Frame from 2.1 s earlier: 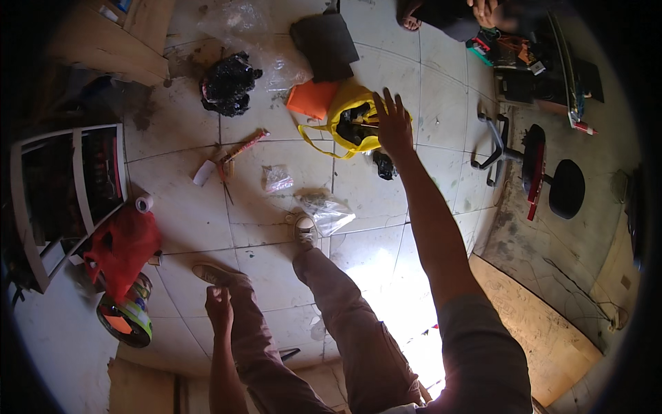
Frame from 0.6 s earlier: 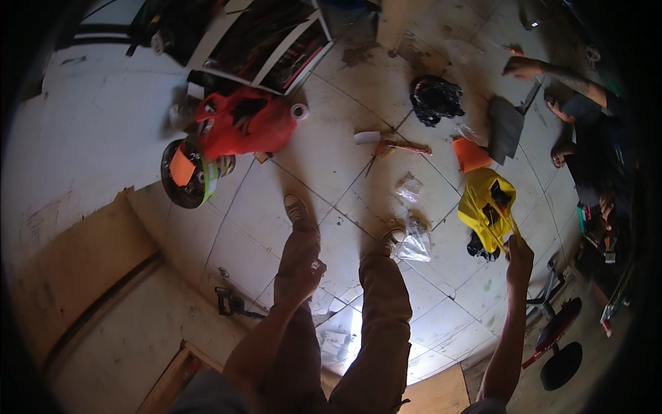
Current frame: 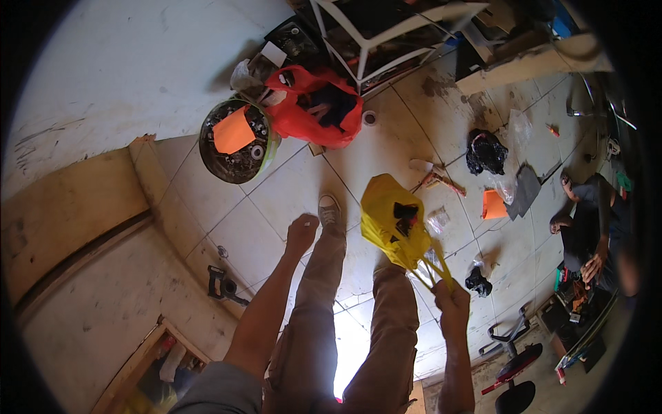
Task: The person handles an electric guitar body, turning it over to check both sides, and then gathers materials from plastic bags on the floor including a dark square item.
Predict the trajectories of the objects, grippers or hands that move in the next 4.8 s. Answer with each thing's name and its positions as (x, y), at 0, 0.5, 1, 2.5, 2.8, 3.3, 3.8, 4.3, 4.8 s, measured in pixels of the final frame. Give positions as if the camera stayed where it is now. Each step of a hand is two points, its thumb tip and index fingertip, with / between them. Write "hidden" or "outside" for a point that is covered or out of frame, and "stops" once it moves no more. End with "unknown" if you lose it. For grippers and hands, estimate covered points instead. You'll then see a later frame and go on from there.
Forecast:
yellow bag with handles: (395, 220) (355, 204) (298, 100) (304, 94) stops
thin orange-handled tool: (422, 183) (422, 183) (422, 183) (422, 183) (422, 183) (422, 183) (418, 199) (469, 84) outside
left hand: (316, 219)/(315, 219) (345, 113)/(337, 91) (256, 208)/(255, 195) (324, 310)/(315, 287) (323, 299)/(316, 275) (323, 296)/(316, 271) (328, 299)/(322, 269) (341, 299)/(334, 273) (340, 303)/(334, 278)
right hand: (441, 283)/(433, 288) (351, 281)/(352, 277) (240, 117)/(260, 130) (389, 318)/(392, 318) (416, 293)/(417, 295) (405, 197)/(412, 203) (406, 210)/(406, 213) (440, 106)/(435, 116) outside

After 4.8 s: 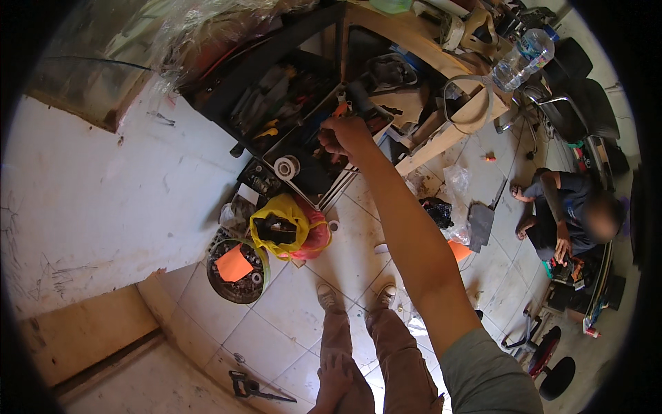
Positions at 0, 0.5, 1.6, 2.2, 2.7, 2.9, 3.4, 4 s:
thin orange-handled tool: (339, 111) (328, 138) hidden hidden hidden hidden hidden hidden
white tape roll: (333, 226) (333, 226) (333, 226) (358, 215) (313, 194) stops
small wooden block: (299, 263) (299, 263) (299, 263) (299, 263) (299, 263) (299, 263) (316, 274) hidden
left hand: (351, 371)/(340, 355) (350, 371)/(340, 355) (333, 367)/(321, 350) (337, 368)/(328, 351) (341, 377)/(326, 364) (336, 376)/(321, 364) (327, 375)/(312, 362) (344, 374)/(330, 362)
right hand: (324, 121)/(323, 131) (351, 218)/(347, 224) (343, 240)/(337, 222) (355, 221)/(362, 204) (362, 223)/(365, 217) (324, 278)/(329, 270) (321, 284)/(326, 276) (331, 186)/(332, 169)

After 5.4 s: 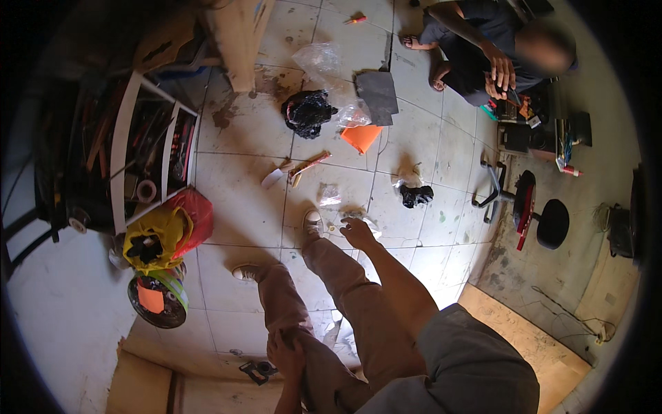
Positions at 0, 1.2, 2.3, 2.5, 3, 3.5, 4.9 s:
dark square sheet: (376, 96) (376, 96) (376, 96) (376, 96) (374, 88) (461, 96) (566, 150)
left hand: (297, 341)/(277, 331) (267, 349)/(247, 338) unknown
right hand: (341, 230)/(342, 221) (384, 209)/(384, 211) (377, 128)/(379, 134) (379, 129)/(381, 136) (374, 115)/(389, 120) (455, 140)/(454, 141) (562, 183)/(553, 180)

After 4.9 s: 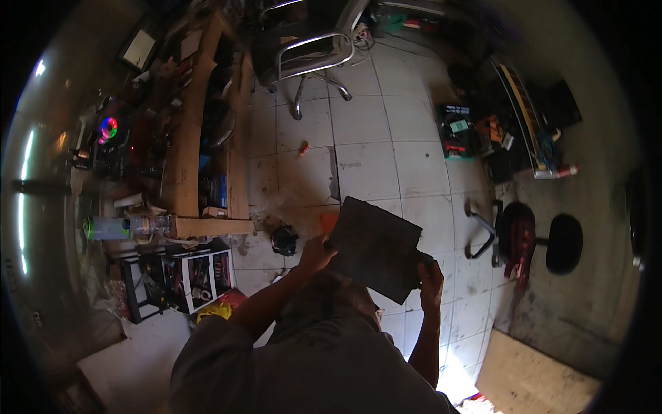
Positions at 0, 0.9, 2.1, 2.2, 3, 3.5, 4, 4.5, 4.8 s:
dark square sheet: (376, 248) (288, 200) (409, 211) (407, 214) (340, 292) (323, 282) (232, 322) (165, 289) (164, 293)
small orange screwdriver: (303, 149) (303, 149) (307, 152) (305, 152) (206, 267) (170, 289) (161, 302) hidden hidden
left hand: (336, 252)/(332, 236) (303, 224)/(296, 229) (442, 205)/(445, 213) (437, 210)/(440, 217) (382, 277)/(387, 278) (363, 266)/(370, 268) (269, 319)/(274, 319) (344, 263)/(355, 266) (370, 241)/(381, 243)
right hand: (422, 263)/(420, 260) (363, 127)/(368, 130) (315, 151)/(311, 149) (313, 150)/(306, 149) (214, 264)/(215, 264) (171, 287)/(168, 282) (208, 302)/(216, 301) (158, 273)/(160, 268) (157, 278)/(158, 273)

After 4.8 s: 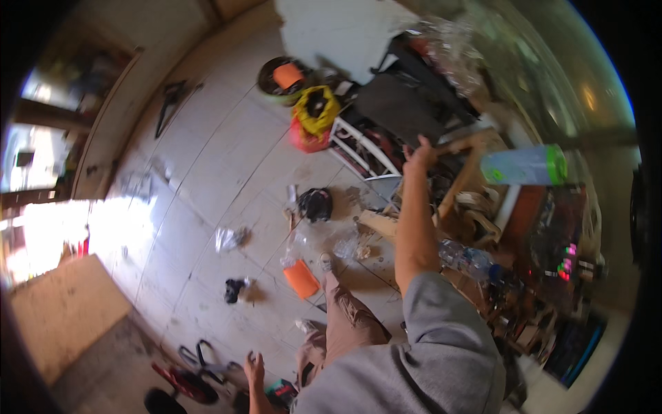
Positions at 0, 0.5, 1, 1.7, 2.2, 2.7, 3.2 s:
dark square sheet: (398, 110) (331, 184) (284, 256) (194, 348) (243, 384) (277, 403) (293, 405)
left hand: (260, 354)/(253, 352) (286, 349)/(280, 344) (257, 366)/(256, 363) (297, 393)/(300, 389) (407, 387)/(406, 378) (434, 376)/(441, 375) (442, 365)/(440, 368)
right hand: (421, 135)/(424, 136) (366, 202)/(366, 203) (307, 269)/(329, 250) (180, 343)/(179, 335) (227, 386)/(223, 382) outside/(262, 412) outside/(276, 413)

